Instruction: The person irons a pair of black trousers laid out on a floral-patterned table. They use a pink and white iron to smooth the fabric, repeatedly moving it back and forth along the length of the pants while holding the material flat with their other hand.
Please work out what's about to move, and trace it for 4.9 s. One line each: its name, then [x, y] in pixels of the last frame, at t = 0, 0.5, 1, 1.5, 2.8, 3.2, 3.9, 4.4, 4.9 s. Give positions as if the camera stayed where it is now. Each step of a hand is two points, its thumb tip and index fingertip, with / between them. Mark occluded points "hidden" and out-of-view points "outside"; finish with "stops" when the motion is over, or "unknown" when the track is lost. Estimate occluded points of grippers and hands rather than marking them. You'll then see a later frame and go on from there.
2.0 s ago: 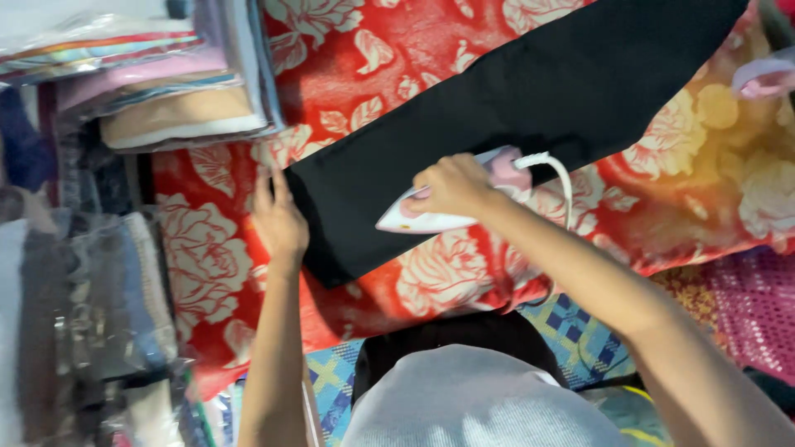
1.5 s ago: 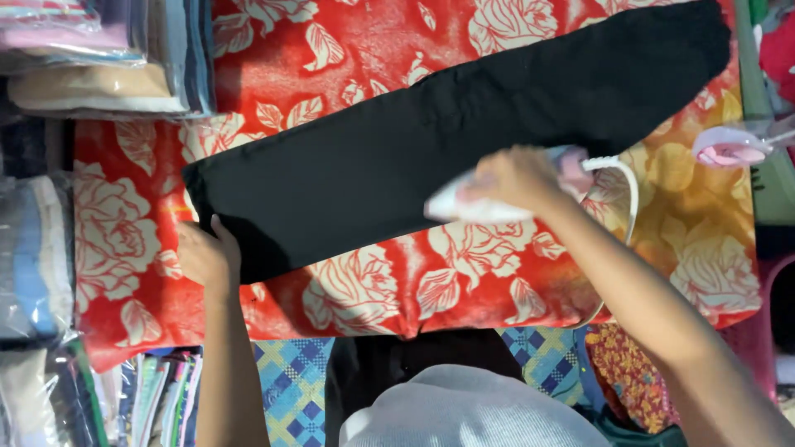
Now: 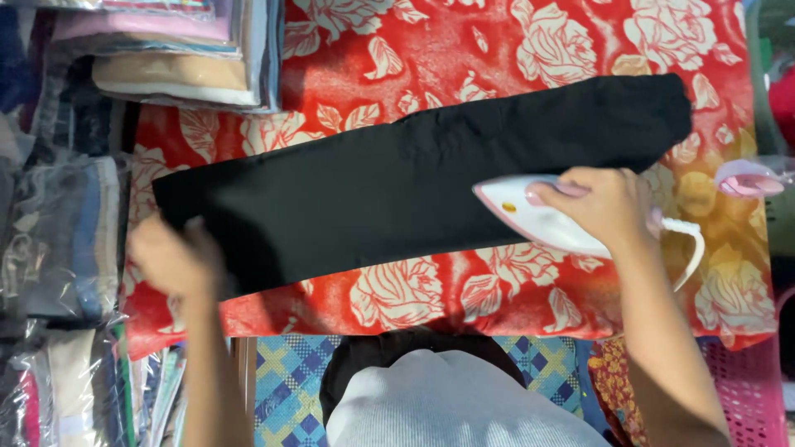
pink and white iron: [565, 216] [491, 190] [474, 186] [501, 133] [505, 145] [491, 149] [522, 197] [495, 197] [471, 188]
left hand: [201, 224]/[172, 226] [381, 213]/[355, 176] [374, 209]/[353, 176] [374, 211]/[351, 177] [377, 211]/[352, 176] [376, 210]/[351, 176] [374, 210]/[348, 177] [371, 209]/[348, 177] [364, 205]/[345, 176]
right hand: [530, 194]/[556, 193] [446, 192]/[473, 180] [426, 178]/[457, 174] [461, 134]/[488, 121] [455, 133]/[486, 132] [441, 132]/[474, 134] [482, 208]/[500, 198] [443, 190]/[478, 189] [427, 188]/[428, 158]

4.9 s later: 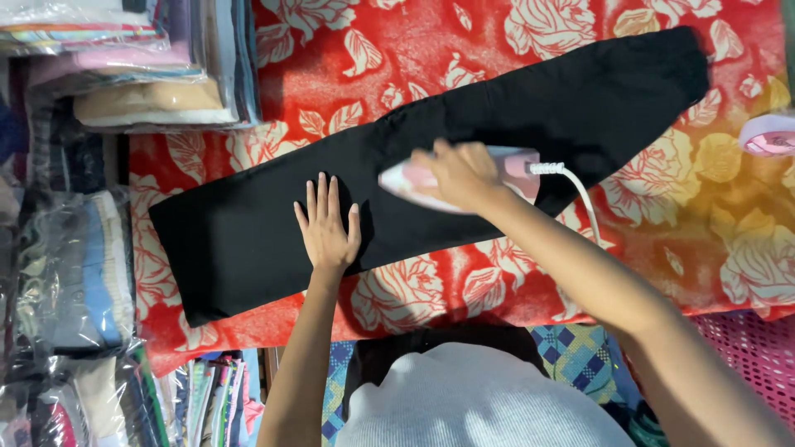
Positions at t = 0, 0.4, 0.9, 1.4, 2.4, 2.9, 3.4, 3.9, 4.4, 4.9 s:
pink and white iron: [462, 179] [564, 139] [552, 130] [550, 105] [561, 154] [566, 127] [583, 129] [579, 141] [558, 163] [551, 180]
left hand: [356, 208]/[334, 180] [364, 199]/[342, 173] [485, 155]/[482, 116] [487, 155]/[481, 113] [477, 149]/[477, 115] [473, 149]/[474, 117] [472, 149]/[474, 119] [471, 152]/[472, 120] [469, 147]/[472, 118] [468, 155]/[470, 123]
right hand: [415, 185]/[414, 152] [552, 89]/[572, 84] [531, 94]/[534, 76] [529, 76]/[531, 58] [548, 142]/[566, 127] [583, 98]/[603, 104] [570, 116]/[596, 94] [565, 112]/[583, 94] [555, 141]/[590, 133] [572, 143]/[605, 137]

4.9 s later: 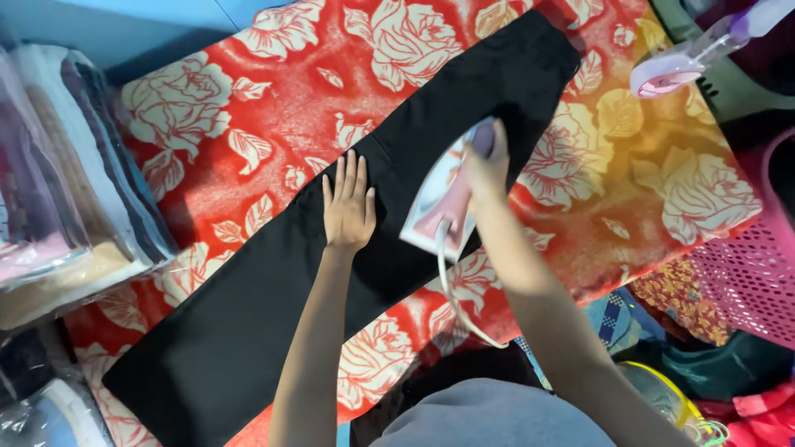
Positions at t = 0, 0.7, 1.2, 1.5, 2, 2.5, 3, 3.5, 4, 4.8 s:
pink and white iron: [451, 192] [527, 208] [613, 202] [627, 179] stops
black trousers: [379, 230] [379, 230] [379, 230] [376, 219] [363, 173] [388, 137] [414, 150] [388, 172] stops
purple spray bottle: [708, 51] [708, 51] [708, 51] [708, 51] [708, 51] [708, 51] [708, 51] [708, 51] [659, 35] [457, 311]
left hand: [371, 192]/[361, 160] [218, 298]/[189, 276] [182, 319]/[156, 305] [186, 327]/[162, 316] [92, 398]/[76, 393] [227, 378]/[231, 377] [286, 408]/[274, 392] [505, 186]/[489, 144] [381, 260]/[348, 238] [219, 367]/[197, 357]
right hand: [466, 139]/[496, 119] [504, 186]/[502, 152] [587, 192]/[579, 177] [523, 54]/[490, 22] outside [587, 30]/[563, 21] [619, 46]/[592, 30] [727, 8]/outside outside [421, 314]/[418, 291]

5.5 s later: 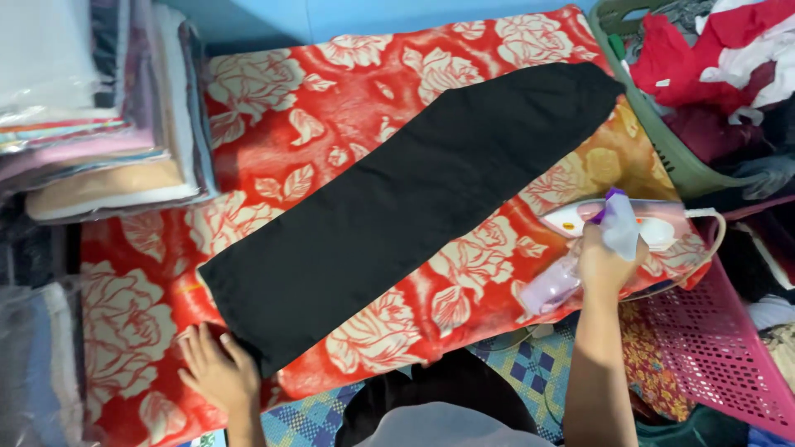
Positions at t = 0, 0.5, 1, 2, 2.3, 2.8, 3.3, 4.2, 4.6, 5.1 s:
pink and white iron: [627, 228] [627, 228] [627, 228] [358, 282] [291, 302] [276, 296] [313, 262] [343, 209] [332, 210] [318, 226]
purple spray bottle: [584, 255] [712, 145] [647, 128] stops
left hand: [226, 336]/[203, 325] [247, 331]/[212, 332] [252, 349]/[232, 365] [234, 287]/[215, 278] [226, 285]/[220, 279] [218, 286]/[223, 286] [237, 280]/[229, 282] [273, 287]/[252, 259] [264, 286]/[246, 263] [252, 287]/[243, 263]
right hand: [590, 224]/[608, 216] [717, 121]/[775, 111] [640, 145]/[671, 150] [347, 263]/[344, 232] [264, 280]/[256, 260] [250, 276]/[246, 250] [291, 251]/[277, 237] [322, 191]/[343, 196] [312, 193]/[331, 198] [293, 210]/[312, 214]

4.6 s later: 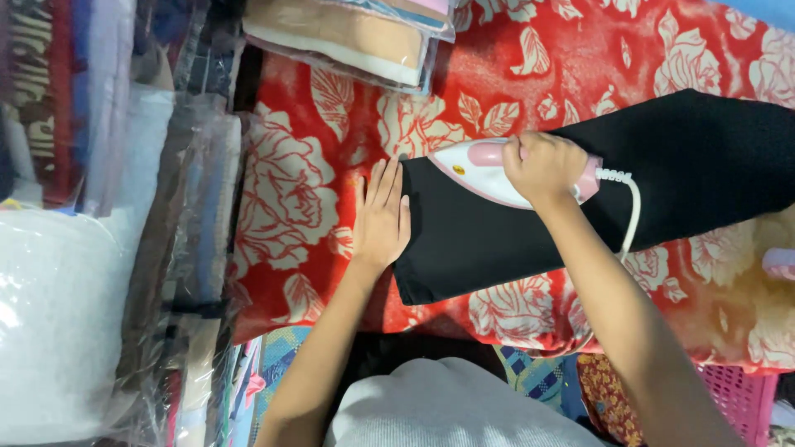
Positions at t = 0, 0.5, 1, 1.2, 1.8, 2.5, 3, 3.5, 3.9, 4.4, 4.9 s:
pink and white iron: [515, 171] [496, 177] [536, 205] [534, 243] [528, 210] [493, 219] [493, 214] [504, 199] [506, 195] [490, 224] [463, 236]
left hand: [406, 199]/[402, 165] [401, 196]/[403, 166] [408, 198]/[411, 178] [406, 197]/[409, 177] [397, 198]/[403, 174] [391, 196]/[397, 173] [382, 191]/[391, 164] [381, 192]/[395, 165] [381, 191]/[394, 164] [373, 191]/[392, 165] [355, 190]/[383, 172]
right hand: [515, 144]/[527, 162] [489, 149]/[501, 164] [536, 184]/[548, 195] [527, 236]/[543, 245] [529, 179]/[541, 200] [477, 204]/[499, 217] [481, 199]/[501, 206] [496, 178]/[511, 194] [499, 165]/[513, 186] [473, 219]/[491, 226] [438, 235]/[457, 239]

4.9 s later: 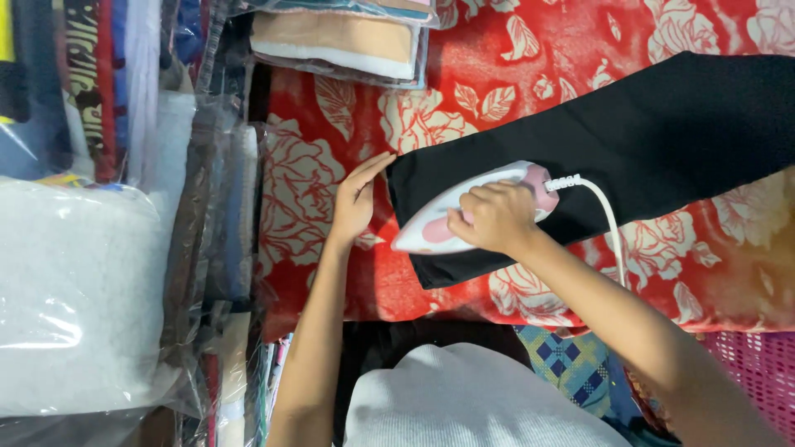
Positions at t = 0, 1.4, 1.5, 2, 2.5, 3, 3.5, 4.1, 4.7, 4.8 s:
pink and white iron: [478, 210] [553, 236] [559, 212] [484, 225] [539, 236] [567, 184] [525, 182] [540, 264] [671, 325] [695, 329]
black trousers: [627, 149] [627, 149] [627, 149] [627, 149] [627, 149] [627, 149] [627, 149] [654, 176] [649, 195] [627, 207]
left hand: [369, 177]/[393, 155] [406, 193]/[414, 169] [403, 191]/[412, 168] [405, 190]/[401, 165] [404, 195]/[396, 162] [396, 197]/[409, 173] [400, 200]/[407, 176] [387, 215]/[365, 208] [325, 213]/[311, 230] [292, 224]/[269, 218]
right hand: [452, 205]/[472, 208] [535, 232]/[560, 240] [548, 185]/[567, 201] [453, 234]/[471, 231] [510, 237]/[527, 240] [558, 153]/[575, 166] [501, 173]/[520, 176] [511, 245]/[525, 258] [695, 295]/[694, 326] [724, 295]/[724, 332]

